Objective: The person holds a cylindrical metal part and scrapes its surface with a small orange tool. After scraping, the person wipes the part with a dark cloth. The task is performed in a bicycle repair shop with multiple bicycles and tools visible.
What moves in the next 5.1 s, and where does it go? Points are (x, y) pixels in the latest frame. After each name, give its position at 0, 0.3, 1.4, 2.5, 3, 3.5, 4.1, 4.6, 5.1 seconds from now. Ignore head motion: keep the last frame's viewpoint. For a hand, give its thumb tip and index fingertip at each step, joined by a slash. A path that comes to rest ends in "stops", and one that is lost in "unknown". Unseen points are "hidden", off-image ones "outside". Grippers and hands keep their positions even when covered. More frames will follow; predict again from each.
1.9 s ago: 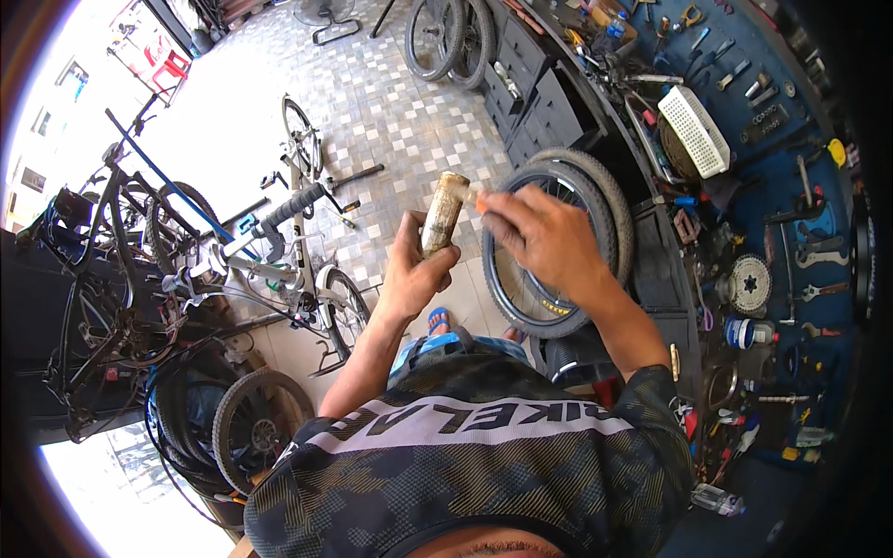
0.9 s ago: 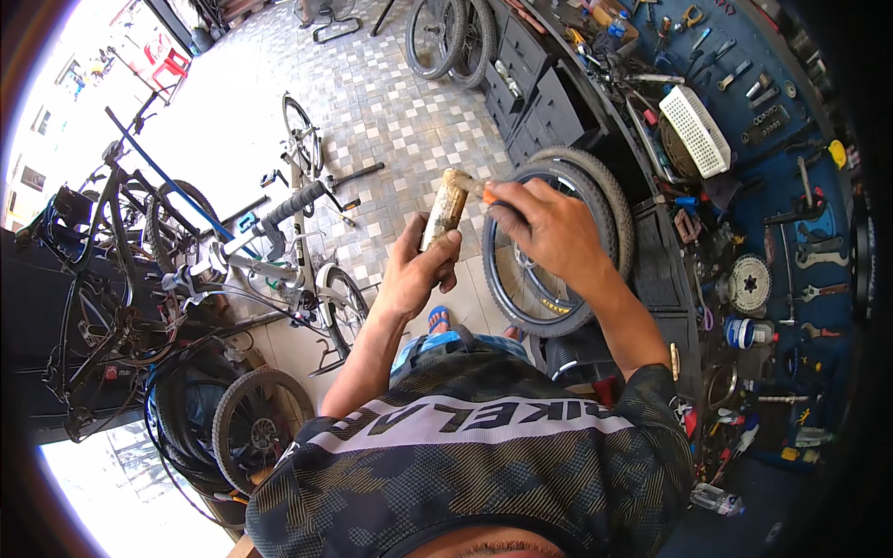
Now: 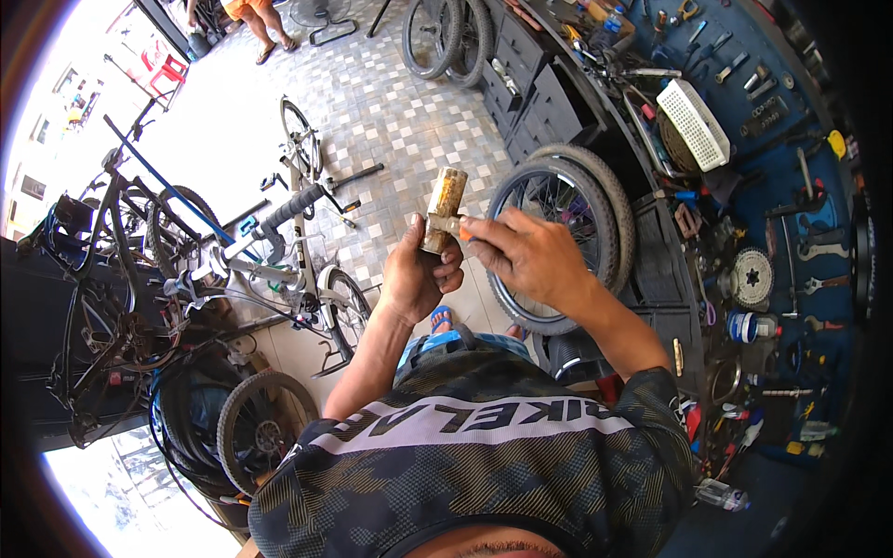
corroded slotted metal tube: (444, 209) (445, 209) (450, 215) (444, 213) (445, 211) (449, 207) (453, 209) (460, 221) (466, 223)
orange and blue utility knife: (479, 234) (482, 234) (489, 223) (496, 197) (496, 201) (502, 195) (550, 162) (552, 169) (553, 175)
left hand: (412, 212)/(461, 219) (413, 212)/(461, 221) (420, 218)/(453, 230) (425, 221)/(446, 236) (433, 222)/(448, 221) (437, 218)/(448, 215) (447, 240)/(443, 209) (460, 247)/(433, 202) (458, 247)/(437, 205)
right hand: (479, 242)/(474, 217) (482, 247)/(478, 223) (490, 237)/(484, 211) (489, 224)/(483, 197) (490, 218)/(482, 190) (498, 208)/(495, 182) (546, 170)/(553, 146) unknown

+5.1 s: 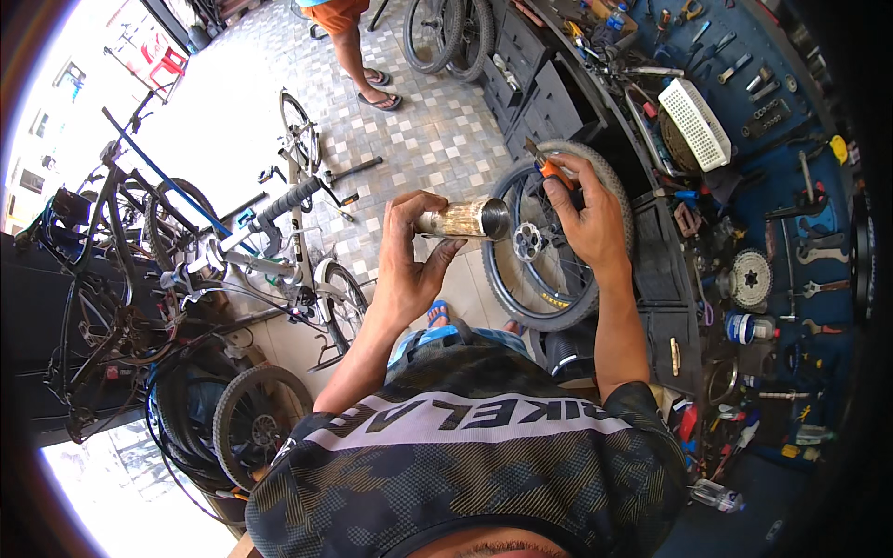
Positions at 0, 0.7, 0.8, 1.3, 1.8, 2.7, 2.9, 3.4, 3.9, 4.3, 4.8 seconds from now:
corroded slotted metal tube: (463, 219) (449, 203) (446, 201) (443, 204) (443, 211) (449, 214) (446, 215) (439, 213) (435, 209) (419, 209) (415, 215)
orange and blue utility knife: (553, 172) (556, 181) (556, 183) (522, 206) (496, 209) (493, 221) (480, 250) (473, 249) (464, 244) (453, 217) (452, 242)
left hand: (455, 243)/(435, 201) (446, 232)/(424, 194) (447, 228)/(428, 187) (414, 193)/(457, 201) (415, 197)/(455, 209) (420, 196)/(454, 209) (419, 200)/(450, 208) (413, 203)/(444, 213) (408, 203)/(436, 203) (388, 203)/(420, 207) (384, 210)/(419, 215)
right hand: (548, 183)/(556, 158) (551, 194)/(562, 166) (549, 198)/(559, 167) (513, 222)/(523, 187) (488, 226)/(489, 198) (490, 236)/(489, 213) (482, 258)/(480, 233) (475, 255)/(468, 228) (464, 242)/(456, 222) (453, 223)/(445, 203) (455, 248)/(447, 224)

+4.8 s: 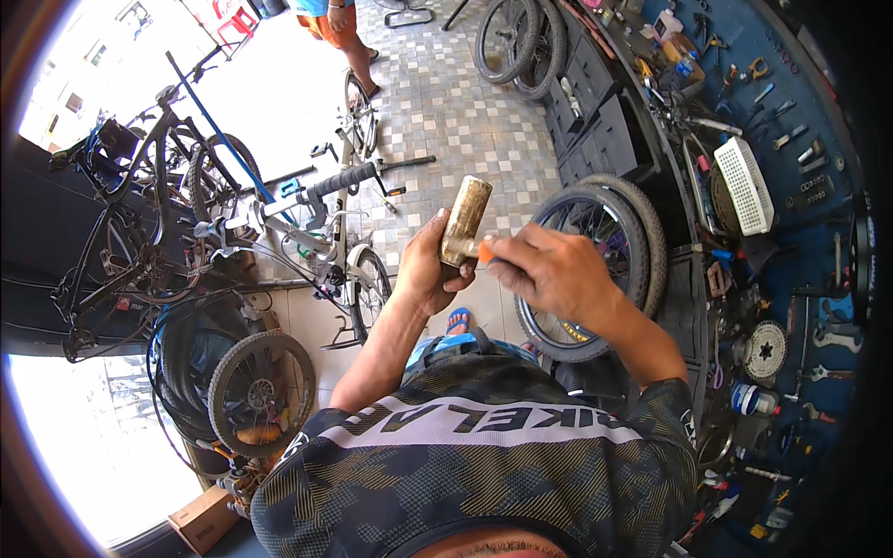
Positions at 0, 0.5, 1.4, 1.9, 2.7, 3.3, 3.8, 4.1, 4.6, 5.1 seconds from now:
corroded slotted metal tube: (465, 220) (468, 220) (476, 225) (482, 221) (475, 230) (481, 222) (486, 222) (481, 221) (481, 223) (484, 229)
orange and blue utility knife: (497, 254) (500, 254) (510, 256) (529, 229) (509, 259) (518, 249) (519, 249) (528, 230) (538, 226) (543, 232)
left hand: (435, 209)/(468, 221) (442, 210)/(475, 219) (450, 210)/(482, 228) (455, 214)/(490, 221) (452, 220)/(487, 234) (453, 212)/(484, 223) (459, 212)/(493, 224) (459, 211)/(501, 218) (457, 212)/(494, 226) (455, 210)/(498, 227)
right hand: (498, 260)/(495, 236) (502, 260)/(499, 237) (515, 254)/(514, 229) (522, 243)/(525, 218) (519, 252)/(519, 226) (517, 255)/(518, 229) (521, 256)/(520, 228) (518, 253)/(519, 228) (524, 250)/(527, 224) (528, 255)/(529, 228)

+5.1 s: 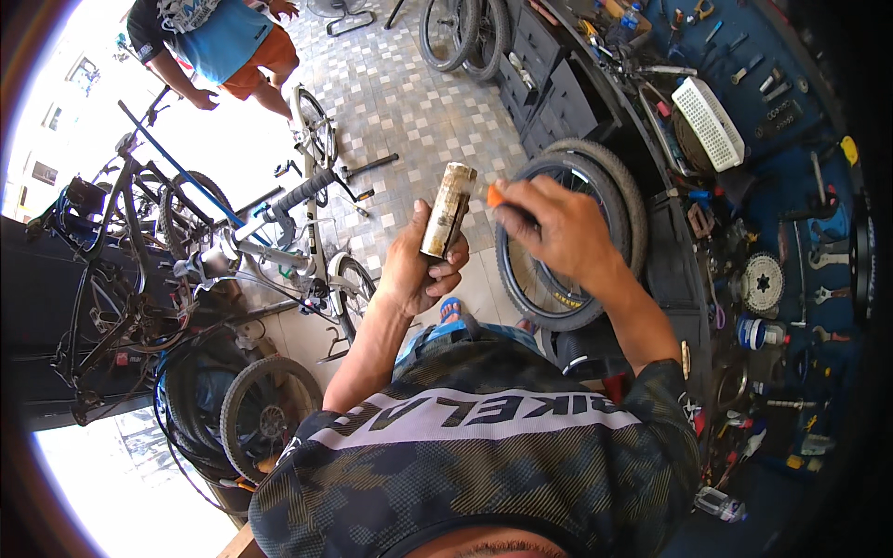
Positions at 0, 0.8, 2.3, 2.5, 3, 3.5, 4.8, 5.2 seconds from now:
orange and blue utility knife: (507, 201) (482, 234) (496, 182) (498, 181) (511, 182) (504, 205) (497, 206) (502, 199)
right hand: (495, 227)/(492, 200) (482, 249)/(476, 220) (501, 178)/(500, 172) (499, 179)/(504, 168) (492, 204)/(506, 186) (491, 214)/(504, 197) stops

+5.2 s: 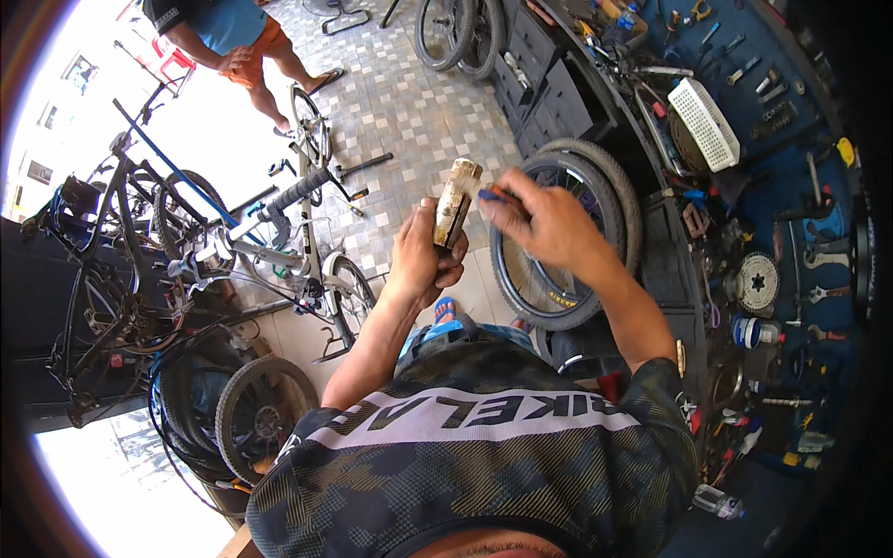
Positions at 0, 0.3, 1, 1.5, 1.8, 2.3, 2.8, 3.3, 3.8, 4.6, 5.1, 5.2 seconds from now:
orange and blue utility knife: (498, 198) (494, 214) (507, 204) (496, 217) (532, 176) (520, 189) (511, 192) (505, 214) (498, 233) (500, 228) (507, 221) (519, 202)
left hand: (424, 196)/(457, 209) (429, 199)/(469, 213) (432, 203)/(471, 220) (428, 199)/(468, 220) (423, 193)/(476, 216) (433, 186)/(477, 202) (429, 186)/(467, 205) (432, 192)/(471, 212) (428, 193)/(471, 217) (429, 197)/(471, 222) (433, 194)/(474, 214) (433, 195)/(474, 215)
right hand: (487, 210)/(501, 194) (487, 216)/(501, 199) (494, 216)/(509, 199) (490, 225)/(501, 204) (534, 193)/(532, 157) (523, 209)/(510, 160) (497, 210)/(506, 182) (496, 222)/(505, 190) (494, 236)/(504, 207) (498, 230)/(507, 201) (493, 238)/(503, 208) (499, 223)/(511, 193)

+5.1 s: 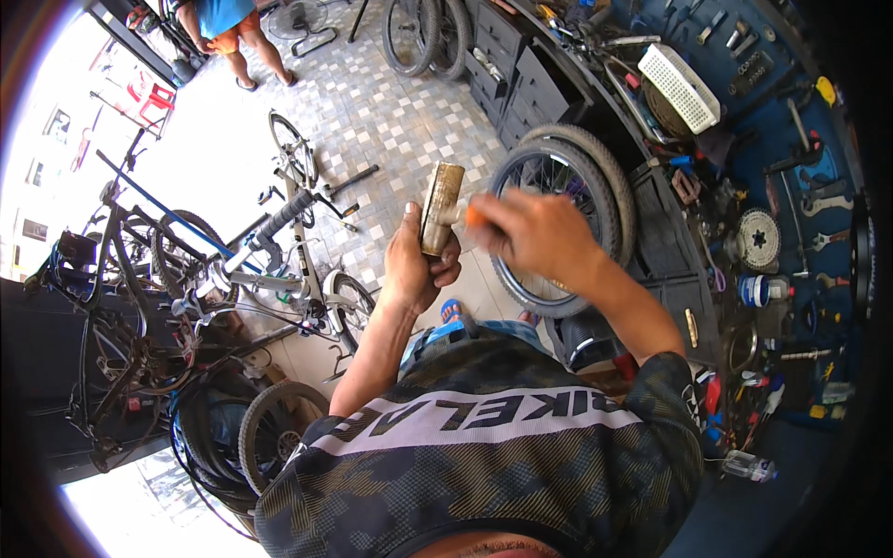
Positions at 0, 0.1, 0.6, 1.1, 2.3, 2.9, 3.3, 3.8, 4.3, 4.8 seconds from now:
orange and blue utility knife: (486, 218) (495, 197) (495, 202) (494, 201) (496, 207) (506, 187) (496, 208) (497, 208) (495, 208) (507, 191)
left hand: (410, 202)/(454, 215) (410, 202)/(454, 216) (411, 203)/(454, 221) (406, 204)/(448, 219) (411, 201)/(438, 223) stops
right hand: (474, 236)/(481, 205) (478, 220)/(486, 189) (480, 221)/(492, 200) (479, 213)/(491, 192) (487, 212)/(498, 191) (487, 218)/(499, 193) (491, 210)/(502, 188) (483, 231)/(492, 203) (480, 234)/(489, 207) (486, 223)/(499, 200)

